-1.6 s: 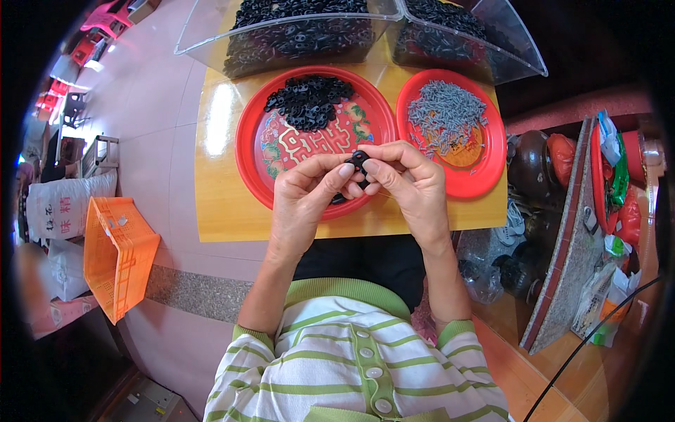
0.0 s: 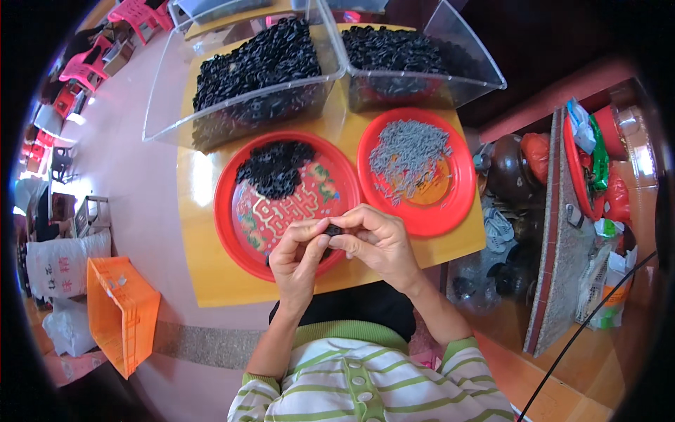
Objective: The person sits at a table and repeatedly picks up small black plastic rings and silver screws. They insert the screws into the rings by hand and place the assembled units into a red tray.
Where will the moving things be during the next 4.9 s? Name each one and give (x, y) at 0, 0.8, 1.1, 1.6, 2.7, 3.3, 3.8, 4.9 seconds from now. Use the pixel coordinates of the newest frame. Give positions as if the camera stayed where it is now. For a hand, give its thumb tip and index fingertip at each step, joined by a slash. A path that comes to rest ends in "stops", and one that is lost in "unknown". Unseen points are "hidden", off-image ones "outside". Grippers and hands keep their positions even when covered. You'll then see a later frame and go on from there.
left hand: (319, 237)/(321, 222) (289, 240)/(291, 229) (299, 241)/(298, 230) (340, 220)/(341, 209) (262, 263)/(260, 249) (270, 262)/(265, 251) (286, 249)/(278, 242) (281, 242)/(275, 232)
right hand: (337, 243)/(336, 229) (426, 150)/(425, 138) (441, 191)/(439, 183) (443, 206)/(441, 199) (298, 268)/(290, 247) (294, 258)/(291, 249) (304, 246)/(305, 236) (423, 207)/(425, 201)

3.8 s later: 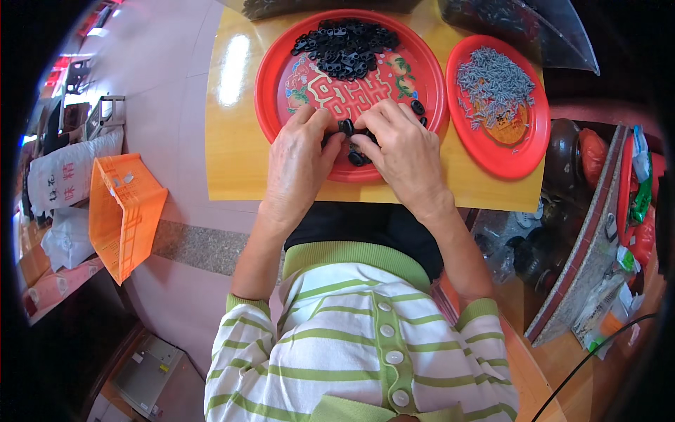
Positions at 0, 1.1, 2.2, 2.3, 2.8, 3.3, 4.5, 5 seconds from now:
black plastic ring: hidden (336, 124) (376, 137) (377, 135) (398, 133) (397, 133) (395, 161) (372, 161)
small silver screw: hidden hidden hidden hidden (420, 127) (406, 132) (402, 162) hidden
left hand: (339, 141)/(330, 130) (333, 131)/(330, 117) (372, 143)/(379, 128) (371, 139)/(381, 127) (389, 135)/(402, 127) (385, 134)/(398, 129) (393, 166)/(400, 162) (372, 165)/(377, 161)
right hand: (362, 142)/(369, 129) (501, 144)/(504, 139) (493, 138)/(497, 137) (500, 140)/(502, 138) (438, 135)/(432, 121) (418, 137)/(414, 125) (411, 166)/(410, 159) (404, 114)/(404, 105)

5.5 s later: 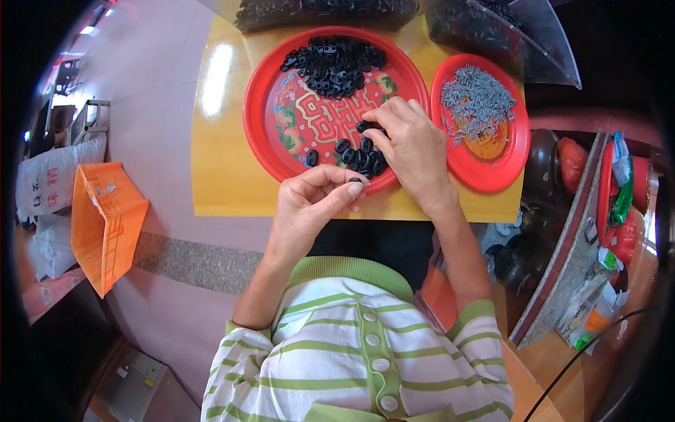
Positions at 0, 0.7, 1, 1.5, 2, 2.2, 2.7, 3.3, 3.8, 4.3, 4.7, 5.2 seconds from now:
black plastic ring: (355, 180) (362, 146) (380, 149) (381, 151) (388, 149) (389, 149) (390, 145) (409, 151) (405, 157) (409, 159) hidden hidden
black plastic ring: (367, 127) (398, 136) (404, 148) (405, 155) (407, 153) (406, 150) (397, 145) (414, 153) (411, 156) (415, 156) hidden hidden
left hand: (355, 187)/(361, 181) (360, 153)/(365, 146) (380, 155)/(383, 149) (381, 160)/(384, 149) (380, 156)/(389, 144) (381, 155)/(389, 142) (376, 148)/(387, 143) (390, 162)/(393, 132) (387, 168)/(394, 150) (391, 169)/(396, 153) (359, 120)/(353, 83) (326, 157)/(329, 147)
right hand: (372, 133)/(374, 119) (408, 143)/(401, 126) (418, 156)/(410, 139) (415, 162)/(411, 146) (418, 161)/(413, 143) (416, 160)/(412, 142) (401, 160)/(402, 143) (410, 170)/(416, 144) (411, 170)/(411, 152) (412, 173)/(417, 148) (506, 46)/(514, 32) (513, 103)/(514, 93)

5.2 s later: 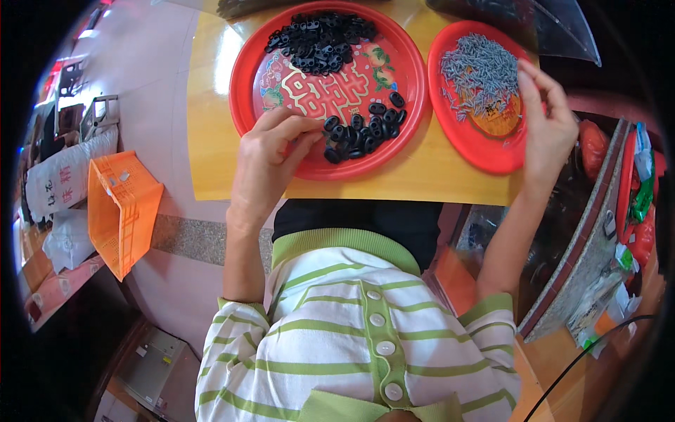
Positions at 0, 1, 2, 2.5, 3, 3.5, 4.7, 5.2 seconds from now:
black plastic ring: hidden hidden (368, 159) (362, 158) (365, 149) (355, 145) (362, 147) (362, 159)
small silver screw: hidden hidden hidden hidden hidden (446, 136) (370, 149) (370, 160)
left hand: (315, 135)/(317, 124) (328, 145)/(323, 140) (364, 163)/(369, 147) (358, 161)/(362, 142) (354, 150)/(358, 134) (352, 146)/(360, 139) (358, 153)/(367, 145) (360, 166)/(369, 157)
right hand: (525, 75)/(526, 65) (471, 127)/(476, 121) (471, 126)/(476, 122) (476, 130)/(482, 126) (487, 132)/(493, 132) (455, 144)/(454, 135) (383, 153)/(376, 139) (385, 161)/(379, 153)

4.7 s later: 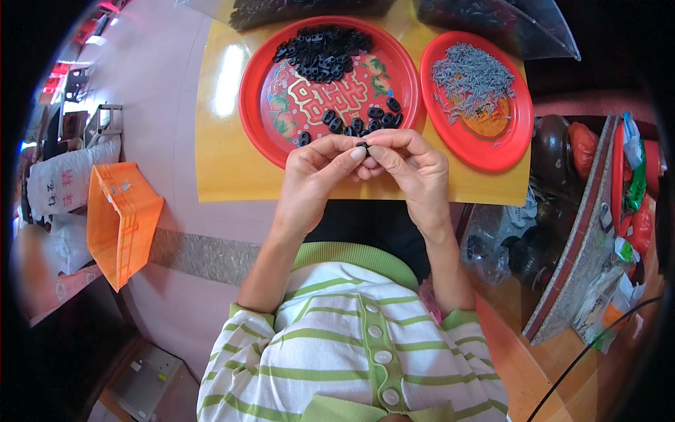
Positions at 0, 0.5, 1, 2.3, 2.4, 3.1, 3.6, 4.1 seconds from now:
black plastic ring: (362, 147) (362, 156) (343, 169) (351, 112) (351, 112) (362, 118) (366, 112) (394, 122)
black plastic ring: hidden hidden hidden (370, 105) (370, 105) (369, 113) (369, 112) (394, 122)
left hand: (358, 151)/(366, 145) (360, 161)/(368, 155) (340, 172)/(347, 169) (352, 115)/(356, 113) (353, 116)/(356, 114) (356, 124)/(367, 113) (345, 108)/(363, 106) (375, 134)/(379, 108)
right hand: (381, 150)/(374, 138) (384, 156)/(377, 149) (360, 151)/(355, 146) (387, 110)/(379, 97) (387, 111)/(379, 98) (384, 122)/(377, 112) (370, 130)/(375, 102) (394, 139)/(397, 110)

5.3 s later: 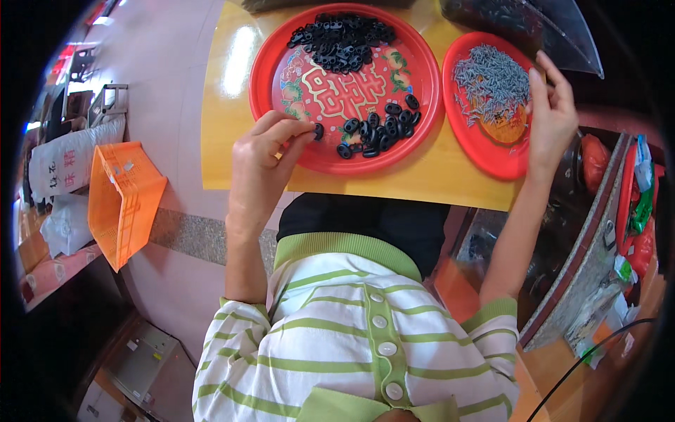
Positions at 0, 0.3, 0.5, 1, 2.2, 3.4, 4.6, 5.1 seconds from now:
black plastic ring: (344, 151) (344, 151) (359, 145) (347, 142) (391, 136) (399, 125) (394, 138) (382, 126)
small silver screw: (514, 149) (514, 149) (514, 149) (514, 149) (437, 129) (409, 131) hidden hidden
left hand: (307, 137)/(310, 124) (330, 143)/(331, 134) (351, 147)/(351, 135) (347, 147)/(343, 139) (379, 140)/(392, 132) (388, 126)/(400, 125) (391, 145)/(395, 139) (379, 134)/(383, 125)
right hand: (534, 75)/(537, 61) (532, 130)/(534, 118) (534, 144)/(536, 133) (527, 156)/(531, 153) (449, 134)/(448, 122) (423, 134)/(419, 121) (419, 107)/(425, 99) (420, 123)/(419, 105)

